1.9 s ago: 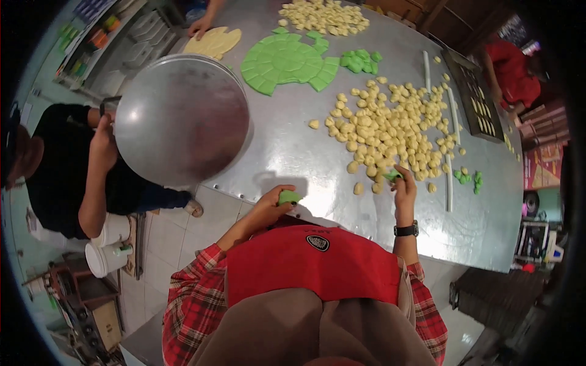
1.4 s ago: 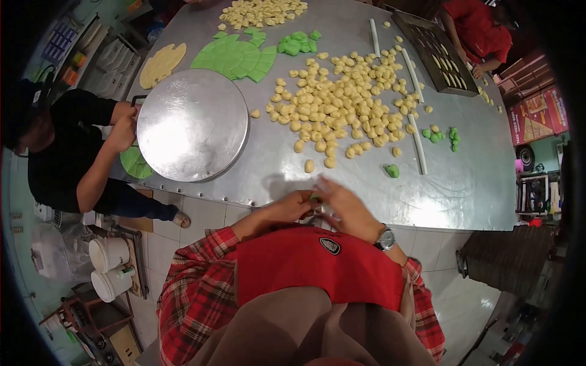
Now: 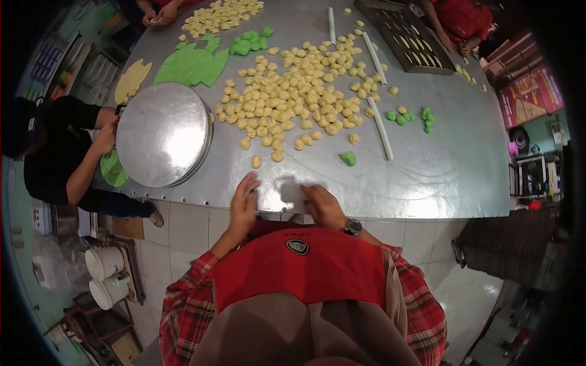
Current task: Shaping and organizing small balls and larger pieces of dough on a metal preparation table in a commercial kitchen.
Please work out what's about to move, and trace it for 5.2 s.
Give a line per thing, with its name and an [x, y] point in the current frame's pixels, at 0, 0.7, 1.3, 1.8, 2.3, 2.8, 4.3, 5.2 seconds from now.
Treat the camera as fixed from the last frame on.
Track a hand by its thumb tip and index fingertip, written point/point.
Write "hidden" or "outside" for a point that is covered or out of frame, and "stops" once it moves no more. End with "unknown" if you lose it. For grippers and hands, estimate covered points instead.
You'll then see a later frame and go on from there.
green dough lump: [348, 158] [343, 154] [289, 204] [274, 193] [260, 183] hidden hidden hidden
green dough piece: hidden hidden hidden hidden hidden hidden [194, 108] [242, 148]
left hand: [258, 195]/[257, 176] [339, 160]/[341, 160] [289, 202]/[287, 203] [251, 182]/[249, 167] [264, 186]/[260, 169] [207, 107]/[209, 92] [185, 116]/[187, 109] [249, 158]/[255, 162]
right hand: [310, 205]/[303, 190] [355, 176]/[355, 153] [297, 210]/[295, 202] [335, 201]/[329, 181] [315, 195]/[311, 179] [368, 130]/[368, 113] [226, 143]/[216, 134] [251, 163]/[244, 146]

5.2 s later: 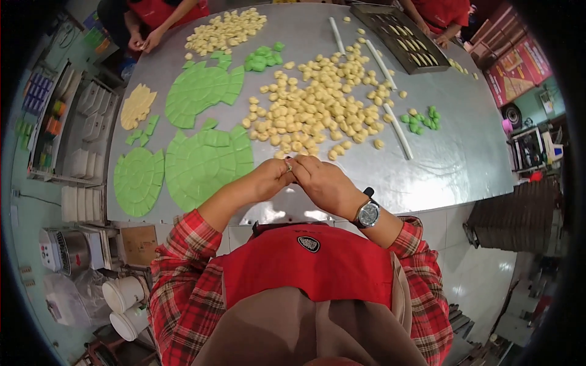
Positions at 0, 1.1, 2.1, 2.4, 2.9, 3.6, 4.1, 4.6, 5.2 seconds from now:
green dough piece: [289, 167] [277, 205] hidden hidden hidden hidden hidden hidden hidden
green dough piece: hidden hidden [218, 90] [310, 161] [302, 187] [287, 205] hidden hidden hidden
green dough piece: hidden hidden hidden hidden hidden hidden hidden [181, 129] [276, 183]
left hand: [297, 176]/[302, 178] [289, 204]/[285, 194] [229, 102]/[221, 93] [312, 161]/[314, 161] [304, 191]/[307, 187] [291, 207]/[289, 192] [216, 139]/[211, 128] [182, 135]/[177, 131] [317, 204]/[315, 210]
right hand: [302, 180]/[293, 164] [372, 202]/[366, 193] [347, 176]/[342, 159] [324, 175]/[317, 153] [353, 217]/[351, 214] [374, 206]/[369, 193] [430, 143]/[435, 125] [348, 188]/[336, 173] [322, 213]/[318, 201]

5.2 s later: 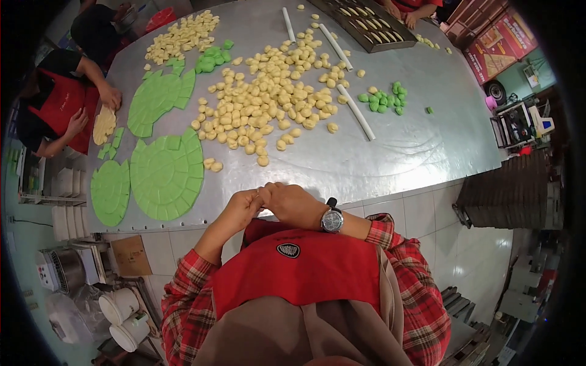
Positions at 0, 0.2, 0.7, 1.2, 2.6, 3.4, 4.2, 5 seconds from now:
green dough piece: [225, 180] [269, 200] hidden hidden hidden hidden hidden hidden
left hand: [264, 197]/[265, 204] [263, 199]/[267, 201] [266, 178]/[269, 169] [276, 179]/[279, 172] [265, 190]/[267, 187] [271, 195]/[271, 178] [167, 113]/[166, 113] [255, 193]/[257, 178]
right hand: [269, 206]/[264, 194] [294, 217]/[292, 212] [319, 163]/[318, 146] [319, 166]/[317, 155] [312, 202]/[311, 199] [318, 196]/[311, 180] [303, 169]/[294, 150] [328, 197]/[326, 183]

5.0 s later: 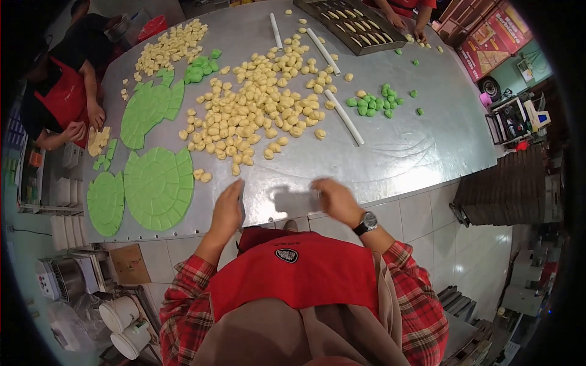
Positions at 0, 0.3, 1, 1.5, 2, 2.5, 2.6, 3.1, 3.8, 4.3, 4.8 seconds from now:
green dough piece: hidden hidden [181, 158] [170, 145] hidden hidden hidden [275, 192] hidden hidden hidden
left hand: [245, 201]/[246, 186] [280, 184]/[282, 168] [224, 165]/[224, 148] [170, 145]/[163, 137] [265, 191]/[267, 192] [264, 209]/[261, 189] [275, 193]/[275, 176] [272, 195]/[267, 183] [190, 167]/[187, 156] [243, 179]/[240, 186] [252, 192]/[257, 185]
right hand: [318, 203]/[315, 190] [305, 175]/[305, 155] [345, 129]/[346, 115] [306, 177]/[298, 159] [269, 195]/[257, 177] [320, 201]/[315, 180] [304, 190]/[300, 169] [297, 202]/[290, 186] [279, 186]/[271, 162] [244, 186]/[230, 164] [319, 194]/[314, 187]

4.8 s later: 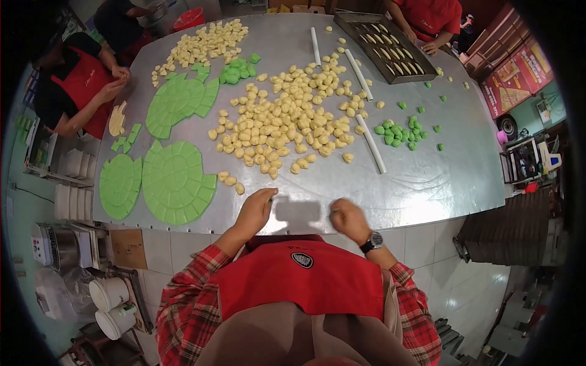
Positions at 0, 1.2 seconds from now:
left hand: [273, 202]/[279, 196] [216, 177]/[218, 159]
right hand: [337, 214]/[333, 207] [381, 149]/[385, 131]

